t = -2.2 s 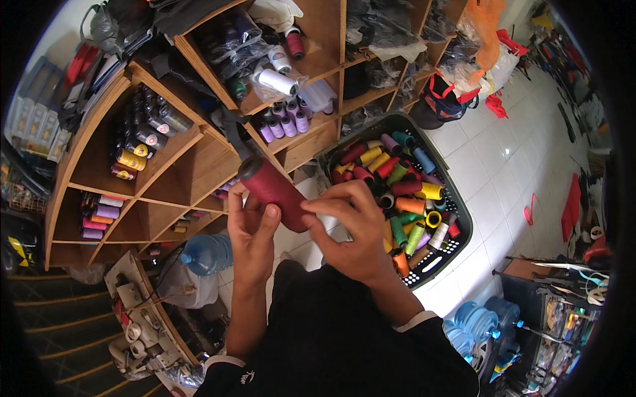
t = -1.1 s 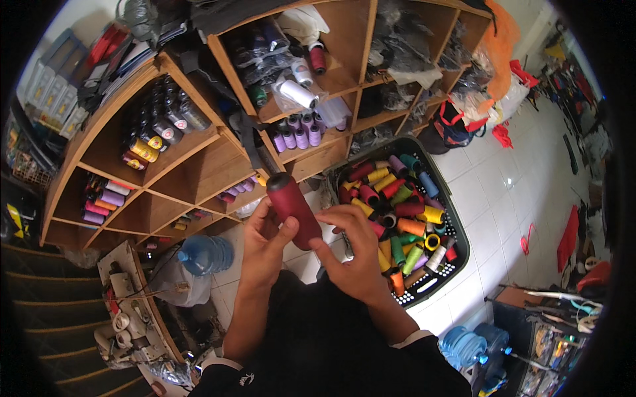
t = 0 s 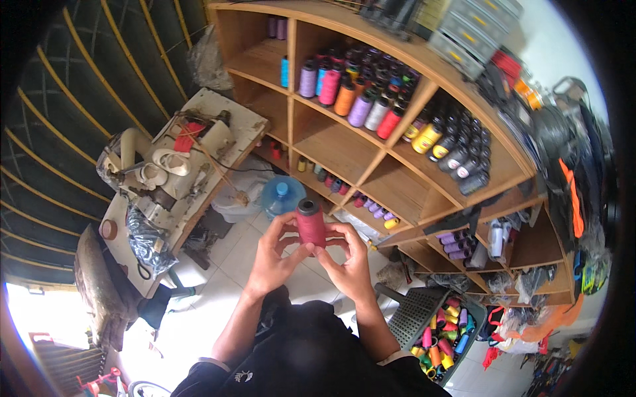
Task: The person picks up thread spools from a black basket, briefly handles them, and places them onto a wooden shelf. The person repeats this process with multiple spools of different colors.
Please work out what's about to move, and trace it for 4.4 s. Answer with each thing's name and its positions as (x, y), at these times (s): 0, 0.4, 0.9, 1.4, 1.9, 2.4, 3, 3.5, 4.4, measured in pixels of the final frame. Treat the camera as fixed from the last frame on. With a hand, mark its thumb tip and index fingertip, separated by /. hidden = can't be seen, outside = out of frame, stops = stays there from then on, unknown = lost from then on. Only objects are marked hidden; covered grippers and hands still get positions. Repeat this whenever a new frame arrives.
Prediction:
dark red thread spool: (311, 224) (243, 164) (234, 100) (273, 52) (300, 55) (300, 57) (300, 59) (301, 62) hidden
left hand: (313, 247)/(303, 214) (245, 185)/(237, 157) (234, 112)/(229, 93) (270, 64)/(273, 52) (290, 66)/(298, 57) (290, 68)/(297, 60) (289, 70)/(294, 63) (289, 69)/(294, 64) (288, 181)/(287, 182)
right hand: (317, 248)/(325, 227) (247, 185)/(256, 165) (237, 114)/(244, 102) (253, 60)/(278, 59) (267, 49)/(300, 63) (267, 49)/(298, 63) (266, 56)/(297, 66) (268, 57)/(296, 67) (293, 243)/(299, 244)

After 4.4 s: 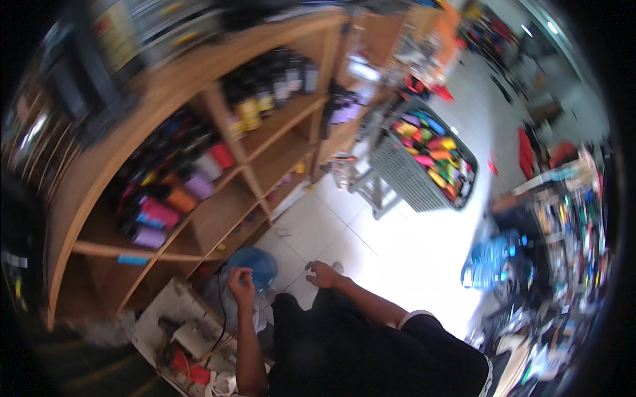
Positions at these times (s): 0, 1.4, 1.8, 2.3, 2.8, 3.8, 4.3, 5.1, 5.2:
bright red thread spool: hidden (413, 137) (413, 137) (413, 137) (412, 138) (418, 144) (461, 124) (464, 113) (464, 112)
pinkish-red thread spool: hidden (419, 163) (427, 161) (432, 131) (432, 118) stops
left hand: (248, 274)/(249, 274) (335, 208)/(331, 210) (345, 267)/(340, 272) (358, 240)/(356, 244) (354, 263)/(351, 266) (376, 195)/(372, 200) (457, 128)/(449, 127) (458, 127)/(459, 118) (458, 126)/(461, 117)
right hand: (309, 276)/(309, 269) (424, 172)/(430, 165) (427, 170)/(429, 164) (426, 146)/(427, 148) (411, 139)/(418, 132) (418, 141)/(422, 139) (472, 121)/(468, 112) (474, 117)/(475, 104) (473, 116)/(473, 104)

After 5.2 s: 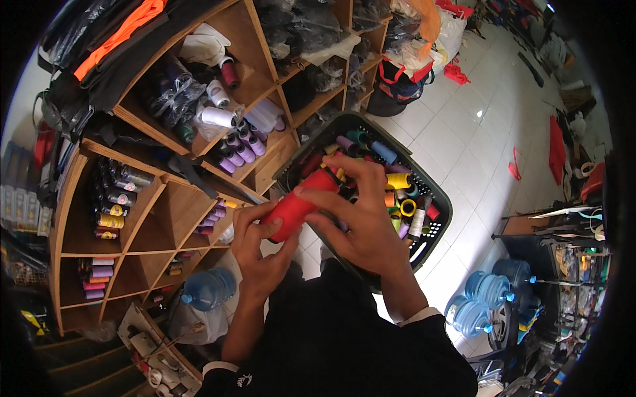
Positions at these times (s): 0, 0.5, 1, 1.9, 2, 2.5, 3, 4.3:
bright red thread spool: (300, 204) (296, 208) (288, 209) (276, 212) (275, 211) (273, 207) (279, 205) (269, 205)
left hand: (296, 228)/(278, 225) (289, 234)/(278, 230) (281, 236)/(281, 239) (287, 239)/(253, 240) (285, 239)/(250, 238) (285, 239)/(250, 237) (287, 237)/(253, 234) (269, 233)/(258, 217)
right hand: (317, 217)/(307, 194) (310, 228)/(313, 221) (306, 243)/(305, 238) (300, 241)/(296, 232) (300, 240)/(296, 231) (290, 231)/(297, 220) (292, 220)/(306, 193) (273, 225)/(276, 187)

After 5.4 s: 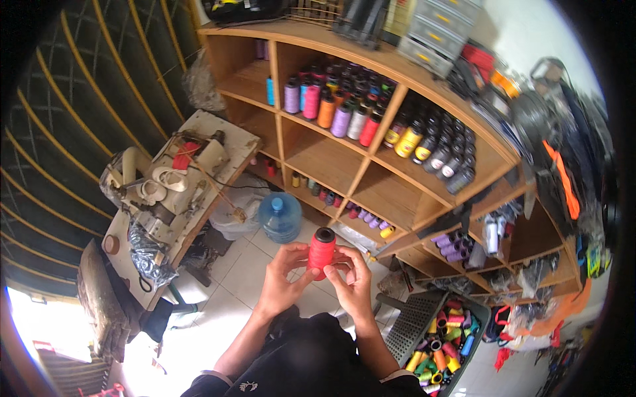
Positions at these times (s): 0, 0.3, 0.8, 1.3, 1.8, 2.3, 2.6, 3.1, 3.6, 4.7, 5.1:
bright red thread spool: (321, 253) (275, 226) (247, 159) (261, 100) (288, 92) (292, 96) (293, 96) (292, 96) (282, 94) hidden hidden
left hand: (319, 269)/(311, 251) (267, 238)/(260, 215) (240, 156)/(234, 145) (250, 98)/(249, 87) (274, 92)/(279, 83) (276, 94)/(280, 86) (276, 95)/(279, 87) (272, 93)/(273, 88) (266, 161)/(264, 161) (292, 247)/(287, 249) (356, 264)/(350, 264)
right hand: (324, 268)/(335, 247) (273, 233)/(278, 215) (246, 158)/(248, 141) (235, 105)/(256, 91) (244, 89)/(275, 86) (243, 90)/(277, 89) (243, 90)/(277, 90) (247, 94)/(272, 91) (258, 174)/(259, 175) (331, 351)/(333, 350) (398, 362)/(401, 362)

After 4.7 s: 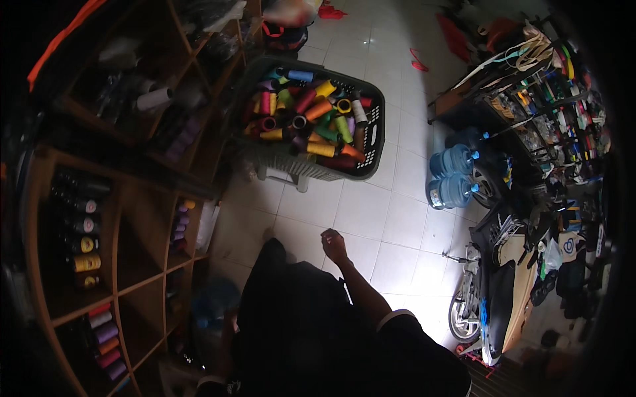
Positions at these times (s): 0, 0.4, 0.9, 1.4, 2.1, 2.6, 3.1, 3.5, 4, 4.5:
white thread spool: (359, 111) (359, 111) (355, 113) (319, 101) (238, 118) (241, 123) (236, 120) (259, 100) (248, 108) (238, 124)
left hand: (235, 301)/(238, 302) (223, 241)/(226, 244) (244, 239)/(245, 242) (271, 139)/(270, 136) (243, 125)/(228, 122) (245, 126)/(222, 126) (216, 125)/(231, 105) (270, 108)/(239, 103) (266, 111)/(233, 107) (223, 129)/(223, 120)
right hand: (325, 237)/(323, 236) (321, 166)/(322, 162) (353, 123)/(367, 118) (333, 95)/(316, 99) (273, 122)/(265, 105) (278, 103)/(278, 100) (320, 98)/(315, 87) (273, 93)/(268, 71) (264, 83)/(265, 73) (277, 115)/(264, 96)

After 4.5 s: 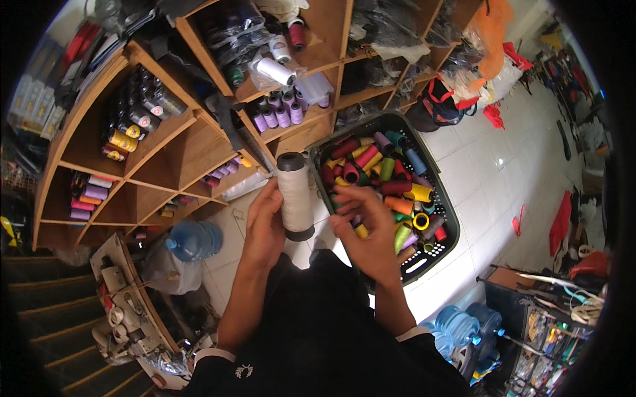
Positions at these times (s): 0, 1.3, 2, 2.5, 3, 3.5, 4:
white thread spool: (295, 196) (113, 286) (79, 260) (64, 229) (62, 196) (64, 192) (65, 198)
left hand: (277, 190)/(292, 174) (120, 294)/(110, 288) (84, 264)/(78, 262) (69, 233)/(65, 233) (69, 201)/(64, 202) (72, 193)/(66, 194) (73, 198)/(67, 198)
right hand: (332, 219)/(340, 192) (122, 288)/(114, 279) (86, 260)/(79, 254) (68, 233)/(64, 224) (64, 193)/(67, 190) (65, 188)/(68, 186) (66, 194)/(69, 192)

